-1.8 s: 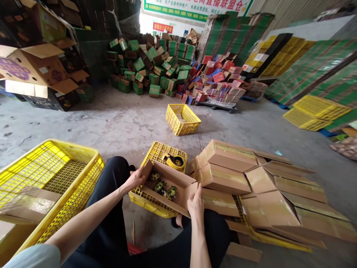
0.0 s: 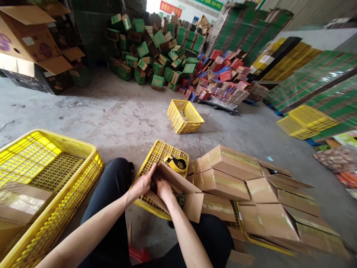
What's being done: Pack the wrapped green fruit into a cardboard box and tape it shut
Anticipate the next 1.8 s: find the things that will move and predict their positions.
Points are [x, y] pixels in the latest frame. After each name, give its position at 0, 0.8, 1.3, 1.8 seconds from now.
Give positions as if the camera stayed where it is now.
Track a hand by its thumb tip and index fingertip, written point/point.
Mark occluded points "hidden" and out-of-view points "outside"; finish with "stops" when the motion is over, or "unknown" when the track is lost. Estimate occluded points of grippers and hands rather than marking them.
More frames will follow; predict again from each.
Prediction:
left hand: [149, 179]/[155, 163] [160, 197]/[170, 193] [159, 197]/[168, 191] [162, 191]/[169, 183]
right hand: [157, 187]/[153, 179] [173, 204]/[169, 197] [169, 204]/[168, 192] [180, 196]/[178, 188]

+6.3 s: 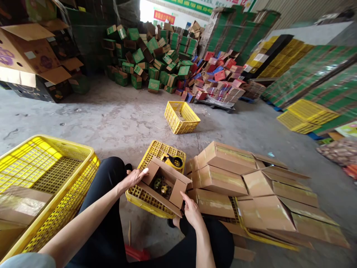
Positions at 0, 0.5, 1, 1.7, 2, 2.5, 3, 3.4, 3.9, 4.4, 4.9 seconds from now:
left hand: [147, 168]/[149, 177] [146, 164]/[148, 175] [146, 164]/[147, 172] [143, 174]/[148, 166] [143, 175]/[148, 167] [143, 174]/[148, 168] [143, 175]/[149, 168] [142, 174]/[148, 168] [142, 174]/[148, 166] [143, 174]/[149, 168] [146, 174]/[149, 170]
right hand: [187, 206]/[179, 191] [179, 211]/[180, 192] [179, 198]/[180, 190] [180, 197]/[182, 190] [180, 197]/[188, 185] [181, 192]/[189, 179] [181, 193]/[180, 187] stops

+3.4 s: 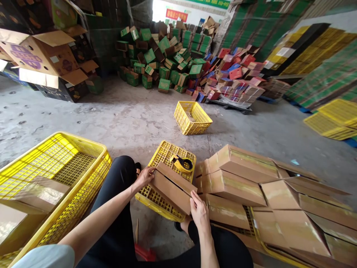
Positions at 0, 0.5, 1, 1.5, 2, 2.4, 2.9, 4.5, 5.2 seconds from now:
left hand: [152, 176]/[157, 170] [151, 176]/[157, 168] [153, 175]/[158, 169] [155, 175]/[159, 172] [153, 175]/[158, 170] [162, 191]/[167, 179] [164, 194]/[168, 179] [163, 199]/[167, 179] [164, 198]/[168, 179]
right hand: [192, 198]/[189, 191] [191, 196]/[189, 191] [191, 197]/[189, 191] [191, 198]/[191, 191] [189, 199]/[190, 192] [189, 199]/[189, 192] [179, 201]/[191, 191] [181, 169]/[184, 165] [186, 158]/[184, 169]

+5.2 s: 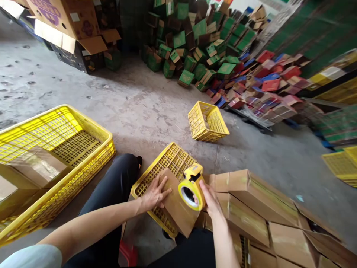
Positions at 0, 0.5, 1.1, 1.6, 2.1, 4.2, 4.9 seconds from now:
yellow tape dispenser: [192, 188] [183, 196] [184, 196] [183, 197] [183, 198] [169, 180] [169, 180]
left hand: [161, 210]/[170, 189] [162, 209]/[171, 188] [172, 186]/[171, 190] [178, 181]/[172, 181] unknown
right hand: [201, 180]/[194, 190] [189, 192]/[185, 197] [190, 192]/[186, 198] [190, 194]/[186, 198] [189, 195]/[187, 201] [166, 170]/[170, 178] [166, 170]/[170, 178]

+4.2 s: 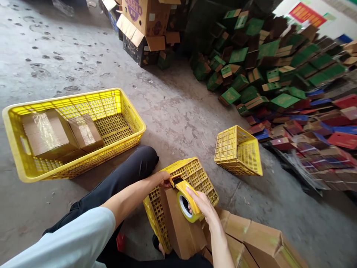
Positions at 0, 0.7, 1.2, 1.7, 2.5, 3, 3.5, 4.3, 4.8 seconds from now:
yellow tape dispenser: [188, 200] [188, 200] [188, 201] [188, 203] [190, 213] [192, 220] [191, 227] [192, 226] [195, 227]
right hand: [187, 187]/[187, 197] [187, 187]/[187, 197] [187, 188]/[187, 198] [188, 193]/[187, 202] [192, 203]/[190, 212] [195, 213]/[192, 222] [194, 219]/[191, 226] [192, 215]/[191, 224] [195, 213]/[193, 225]

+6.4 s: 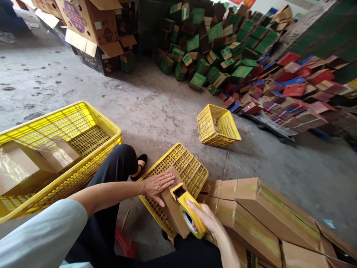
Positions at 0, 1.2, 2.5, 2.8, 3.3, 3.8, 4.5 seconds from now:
yellow tape dispenser: [190, 212] [190, 212] [194, 223] [196, 227] [195, 228] [199, 232] [197, 231]
left hand: [163, 208]/[175, 182] [167, 211]/[178, 185] [169, 215]/[181, 192] [169, 217]/[181, 193] [170, 223]/[183, 197] [170, 221]/[182, 196] [170, 221]/[184, 199]
right hand: [188, 201]/[190, 213] [184, 195]/[187, 209] [190, 207]/[192, 224] [191, 212]/[194, 227] [190, 210]/[193, 226] [193, 215]/[196, 231] [191, 214]/[193, 228]

